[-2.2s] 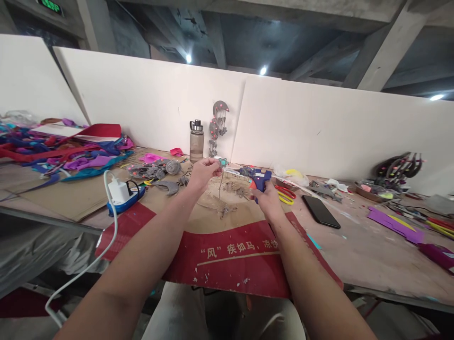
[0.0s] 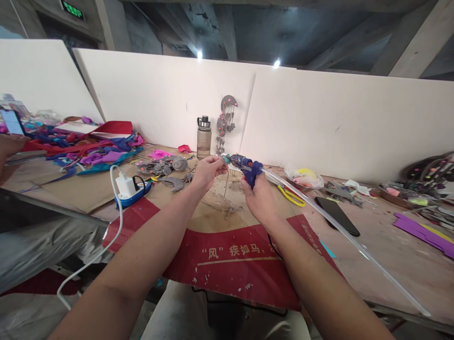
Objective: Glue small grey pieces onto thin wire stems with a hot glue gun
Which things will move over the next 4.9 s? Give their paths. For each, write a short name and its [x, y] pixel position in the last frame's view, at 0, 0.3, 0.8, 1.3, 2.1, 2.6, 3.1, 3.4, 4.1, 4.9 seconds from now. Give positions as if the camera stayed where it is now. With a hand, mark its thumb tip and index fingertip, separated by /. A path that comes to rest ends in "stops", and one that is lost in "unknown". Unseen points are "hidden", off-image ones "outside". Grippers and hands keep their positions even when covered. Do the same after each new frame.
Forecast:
blue hot glue gun: [248, 167] [249, 167] [248, 168] [255, 168] hidden hidden hidden hidden [258, 198] hidden
small grey and teal ornament with thin wire: [226, 159] [227, 159] [226, 159] [223, 158] [238, 168] [243, 171] [243, 173] [243, 174] [251, 176] [245, 180]
left hand: [227, 159]/[224, 163] [228, 159]/[223, 162] [228, 159]/[223, 163] [225, 157]/[220, 161] [233, 169]/[234, 170] [241, 173]/[239, 175] [241, 176]/[239, 178] [241, 177]/[240, 178] [245, 175]/[248, 179] [244, 183]/[241, 185]
right hand: [244, 180]/[247, 168] [245, 180]/[248, 171] [244, 181]/[246, 169] [248, 179]/[249, 174] [242, 178]/[249, 175] [246, 176]/[247, 175] [249, 175]/[249, 176] [250, 176]/[250, 177] [256, 177]/[256, 182] [248, 182]/[245, 182]

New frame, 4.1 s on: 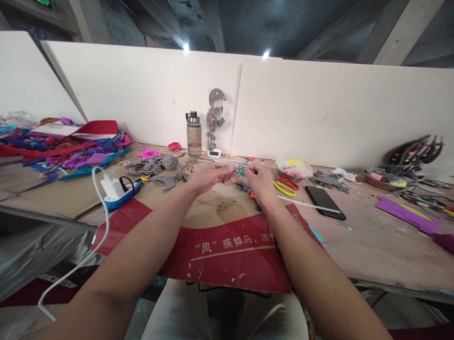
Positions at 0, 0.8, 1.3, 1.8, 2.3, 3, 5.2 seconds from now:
blue hot glue gun: [248, 191] hidden hidden hidden [250, 186] [247, 165] hidden
small grey and teal ornament with thin wire: [240, 170] [235, 174] [233, 171] [208, 150] [211, 150] [218, 158] [220, 157]
left hand: [235, 169]/[238, 173] [234, 177]/[232, 179] [232, 173]/[230, 172] [209, 150]/[208, 153] [211, 151]/[210, 153] [220, 158]/[216, 163] [218, 160]/[216, 161]
right hand: [245, 170]/[246, 175] [239, 176]/[235, 176] [239, 175]/[239, 175] [230, 181]/[226, 186] [250, 193]/[252, 193] [241, 177]/[246, 164] unknown

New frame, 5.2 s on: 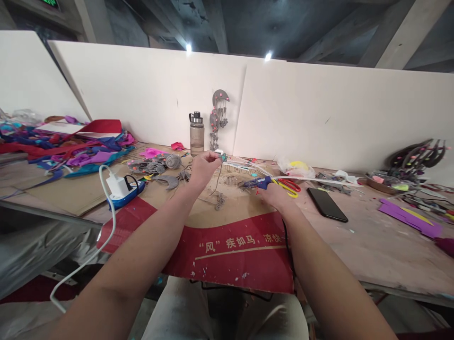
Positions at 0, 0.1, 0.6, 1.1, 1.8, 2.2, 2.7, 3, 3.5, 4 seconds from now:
blue hot glue gun: hidden [256, 189] [267, 193] stops
small grey and teal ornament with thin wire: [223, 158] [224, 158] [228, 160] [232, 164] [234, 166] [234, 166] [234, 168] [234, 170] [236, 171] [230, 167]
left hand: [222, 160]/[220, 161] [222, 161]/[221, 162] [226, 162]/[225, 163] [233, 165]/[231, 166] [235, 168]/[233, 169] [234, 166]/[232, 168] [232, 170]/[232, 172] [234, 170]/[235, 173] [235, 175]/[235, 175] [225, 169]/[226, 169]

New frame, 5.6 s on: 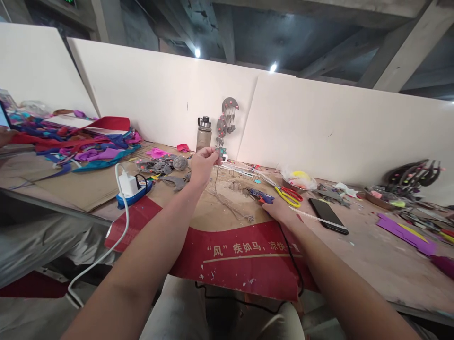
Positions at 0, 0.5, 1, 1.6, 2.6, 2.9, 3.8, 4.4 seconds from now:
blue hot glue gun: [262, 196] [259, 162] [255, 170] [252, 171] [252, 171] [252, 170] [255, 170] [259, 196]
small grey and teal ornament with thin wire: [221, 151] [224, 157] [228, 160] [230, 161] [229, 161] [229, 162] [227, 159] [232, 163]
left hand: [222, 151]/[220, 154] [225, 156]/[219, 159] [228, 160]/[224, 162] [233, 160]/[226, 164] [233, 160]/[225, 163] [232, 161]/[226, 163] [228, 160]/[223, 162] [232, 164]/[231, 163]
right hand: [264, 207]/[268, 208] [253, 174]/[256, 165] [249, 182]/[250, 175] [247, 183]/[249, 174] [247, 183]/[248, 174] [247, 184]/[248, 174] [250, 183]/[251, 175] [264, 189]/[269, 192]

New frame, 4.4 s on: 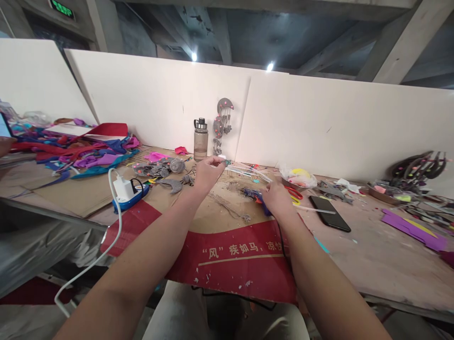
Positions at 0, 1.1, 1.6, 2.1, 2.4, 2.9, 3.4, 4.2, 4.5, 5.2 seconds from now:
blue hot glue gun: [255, 195] [265, 198] stops
small grey and teal ornament with thin wire: [226, 162] [237, 171] [235, 171] [235, 173] [237, 176] [236, 177] [236, 179] [231, 180] [231, 180] [228, 175]
left hand: [226, 164]/[225, 163] [240, 173]/[236, 172] [237, 170]/[235, 173] [236, 171]/[233, 175] [238, 172]/[237, 176] [236, 177]/[233, 178] [235, 175]/[235, 180] [233, 181]/[231, 184] [233, 180]/[231, 184] [230, 173]/[226, 176]
right hand: [260, 188]/[266, 191] [243, 171]/[240, 176] [241, 172]/[239, 180] [240, 173]/[240, 174] [243, 174]/[240, 178] [242, 176]/[239, 179] [241, 177]/[239, 181] [234, 181]/[233, 179] stops

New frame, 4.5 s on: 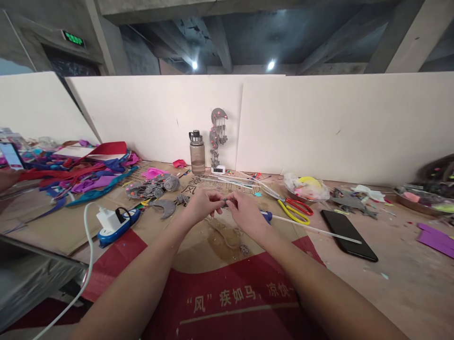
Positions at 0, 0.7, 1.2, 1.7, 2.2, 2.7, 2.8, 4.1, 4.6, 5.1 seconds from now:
blue hot glue gun: [266, 215] [266, 215] [266, 215] [266, 215] [259, 217] [259, 203] [259, 202] [248, 197] stops
small grey and teal ornament with thin wire: [225, 202] [221, 196] [187, 176] [179, 170] [186, 169] [206, 174] [206, 174] [215, 186] stops
left hand: [227, 203]/[225, 207] [223, 194]/[219, 198] [192, 175]/[193, 176] [176, 169]/[178, 171] [183, 168]/[185, 169] [203, 176]/[204, 178] [205, 177]/[205, 180] [219, 186]/[215, 191] stops
right hand: [229, 202]/[226, 204] [229, 204]/[226, 205] [240, 194]/[241, 202] [244, 258]/[253, 267] [269, 239]/[268, 250] [255, 217]/[255, 216] unknown

